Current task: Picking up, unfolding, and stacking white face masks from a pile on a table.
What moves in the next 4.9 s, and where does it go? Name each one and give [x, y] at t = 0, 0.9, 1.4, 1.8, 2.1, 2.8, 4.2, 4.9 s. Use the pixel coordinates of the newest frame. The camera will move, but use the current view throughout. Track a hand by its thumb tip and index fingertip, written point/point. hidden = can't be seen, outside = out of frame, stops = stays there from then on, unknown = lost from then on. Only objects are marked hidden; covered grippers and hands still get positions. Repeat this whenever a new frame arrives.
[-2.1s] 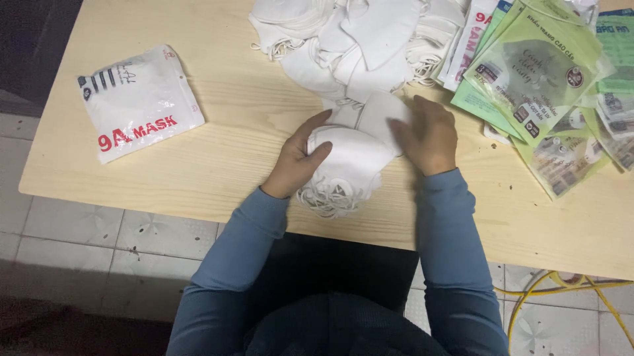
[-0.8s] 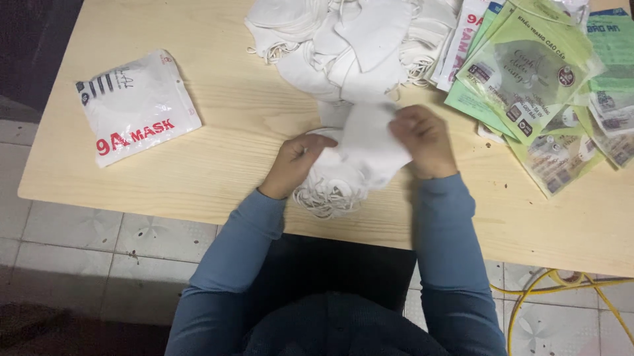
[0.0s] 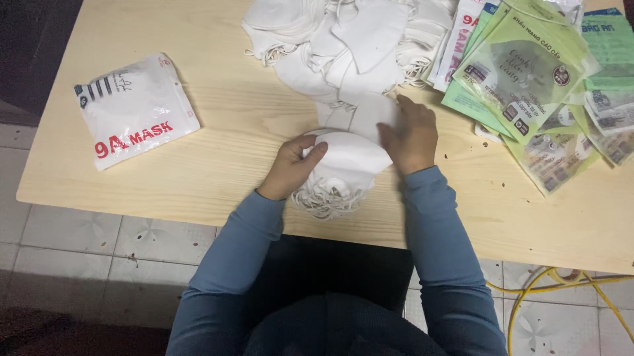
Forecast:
stack of white face masks: [339, 169] [338, 172] [342, 172] [340, 171] [341, 172] [344, 172] [323, 182] [334, 176]
white face mask: [373, 116] [345, 154] hidden hidden hidden hidden hidden hidden
white face mask: hidden [348, 118] [348, 118] [348, 118] [349, 120] [396, 134] [414, 146] [422, 142]
left hand: [326, 143]/[330, 146] [326, 141]/[332, 142] [326, 146]/[327, 125] [328, 152]/[334, 145] [329, 154]/[336, 148] [329, 155]/[336, 149] [310, 166]/[315, 160] [321, 159]/[326, 155]
right hand: [384, 125]/[401, 100] [352, 146]/[355, 133] [370, 127]/[395, 97] [364, 129]/[379, 108] [361, 131]/[371, 125] [400, 131]/[426, 100] [450, 182]/[453, 188] [449, 145]/[460, 111]

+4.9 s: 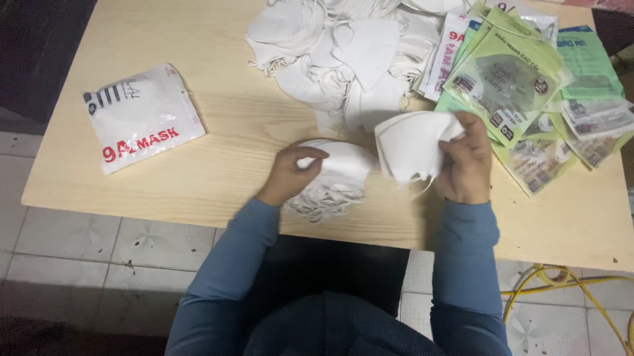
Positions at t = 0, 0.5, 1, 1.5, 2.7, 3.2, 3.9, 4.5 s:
stack of white face masks: [334, 176] [335, 175] [339, 162] [340, 166] [338, 176] [338, 176] [341, 161] [348, 158]
white face mask: [414, 144] [356, 146] [397, 135] [347, 146] hidden hidden hidden hidden
white face mask: [379, 101] [379, 101] [379, 101] [379, 101] [303, 125] [364, 137] hidden hidden
left hand: [321, 161]/[326, 156] [327, 138]/[334, 137] [330, 146]/[322, 148] [325, 140]/[328, 131] [275, 116]/[281, 103] [340, 117]/[345, 108] [326, 135]/[334, 125] [332, 132]/[338, 120]
right hand: [439, 146]/[448, 116] [372, 147]/[378, 120] [409, 125]/[410, 120] [361, 137]/[368, 133] [414, 127]/[427, 103] [399, 140]/[414, 113] [427, 108]/[428, 108] [397, 128]/[412, 107]

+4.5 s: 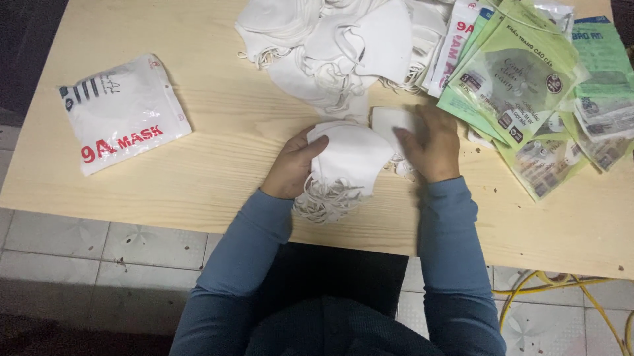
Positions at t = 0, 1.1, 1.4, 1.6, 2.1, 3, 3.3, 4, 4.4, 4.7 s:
white face mask: [393, 126] [351, 156] hidden hidden hidden hidden hidden hidden hidden hidden
white face mask: hidden [397, 125] [397, 125] [397, 125] [420, 125] hidden hidden hidden hidden hidden
white face mask: hidden hidden hidden hidden hidden [392, 126] [400, 129] [359, 157] hidden hidden
left hand: [328, 135]/[334, 122] [332, 138]/[337, 125] [333, 143]/[334, 125] [331, 144]/[333, 124] [332, 142]/[335, 123] [336, 145]/[334, 123] [336, 144]/[334, 122] [330, 135]/[332, 121] [336, 143]/[332, 122] [336, 145]/[332, 122]
right hand: [398, 130]/[414, 107] [368, 141]/[371, 137] [396, 124]/[409, 108] [389, 133]/[418, 103] [443, 115]/[450, 114] [397, 136]/[417, 106] [420, 121]/[425, 114] [377, 144]/[383, 132] [404, 134]/[416, 119] [401, 143]/[414, 127]

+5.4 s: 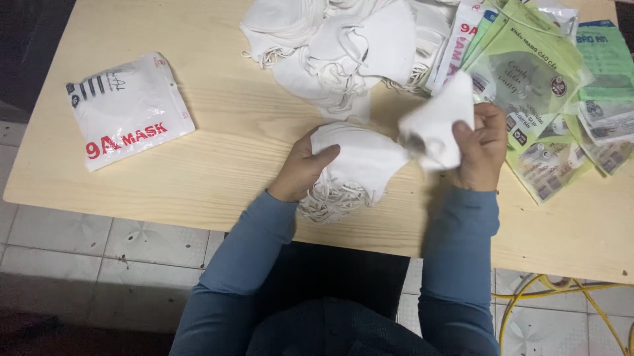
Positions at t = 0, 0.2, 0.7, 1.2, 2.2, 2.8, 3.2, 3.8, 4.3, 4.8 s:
stack of white face masks: [352, 166] [342, 170] [347, 163] [332, 179] [397, 116] stops
small stack of white face masks: hidden hidden [350, 150] [294, 121] [341, 151] [336, 153] [339, 160] stops
white face mask: [439, 124] [388, 158] hidden hidden hidden hidden hidden hidden hidden hidden
white face mask: hidden hidden hidden hidden [411, 105] [412, 130] [359, 162] [357, 159] [359, 160] [353, 162]
left hand: [340, 144]/[337, 122] [339, 142]/[338, 124] [324, 139]/[324, 122] [271, 123]/[278, 102] [321, 141]/[312, 109] [321, 143]/[295, 97] [328, 143]/[325, 120] [329, 139]/[330, 127] stops
right hand: [455, 123]/[469, 112] [392, 154]/[404, 116] [407, 119]/[400, 111] [320, 185]/[335, 134] [414, 115]/[431, 96] [442, 113]/[456, 109] [376, 138]/[381, 132] [372, 132]/[379, 127] [378, 133]/[383, 130] [368, 138]/[374, 131]

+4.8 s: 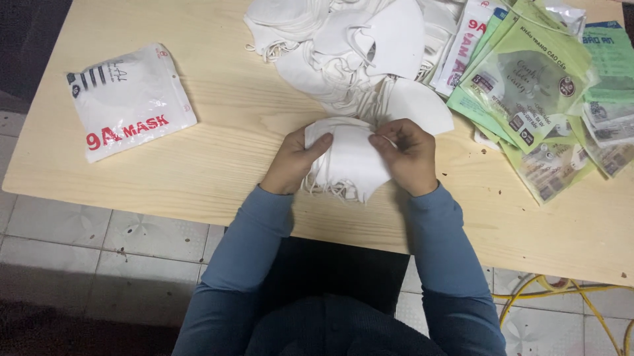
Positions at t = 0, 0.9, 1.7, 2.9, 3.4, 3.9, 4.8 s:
small stack of white face masks: [344, 158] [340, 160] [341, 165] [343, 170] [343, 170] [345, 171] [333, 133]
left hand: [332, 134]/[335, 124] [337, 134]/[342, 136] [337, 133]/[342, 141] [338, 133]/[355, 140] [331, 128]/[351, 137] [338, 135]/[358, 143] [331, 137]/[301, 101]
right hand: [372, 136]/[378, 129] [356, 145]/[360, 136] [352, 150]/[354, 146] [350, 152]/[352, 148] [348, 151]/[350, 152] [355, 147]/[358, 130] [380, 130]/[403, 92]

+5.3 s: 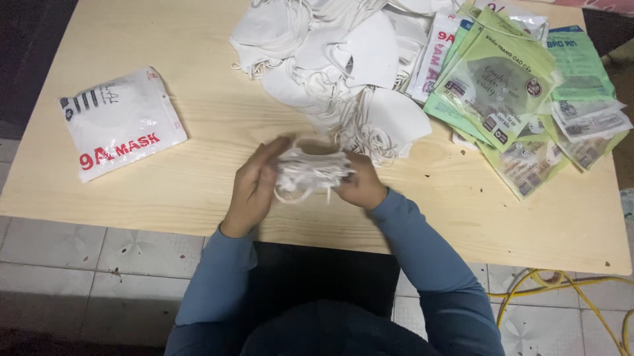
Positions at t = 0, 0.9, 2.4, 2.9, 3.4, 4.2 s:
small stack of white face masks: [312, 170] [306, 162] [312, 197] [306, 171] [315, 146] [310, 148]
left hand: [271, 164]/[285, 139] [260, 160]/[276, 142] [311, 184]/[315, 160] [327, 198]/[269, 132] [337, 155]/[289, 109] [302, 117]/[331, 116]
right hand: [324, 181]/[320, 164] [301, 186]/[326, 138] [316, 189]/[317, 151] [313, 182]/[319, 153] [310, 163]/[317, 139] [326, 152]/[327, 133]

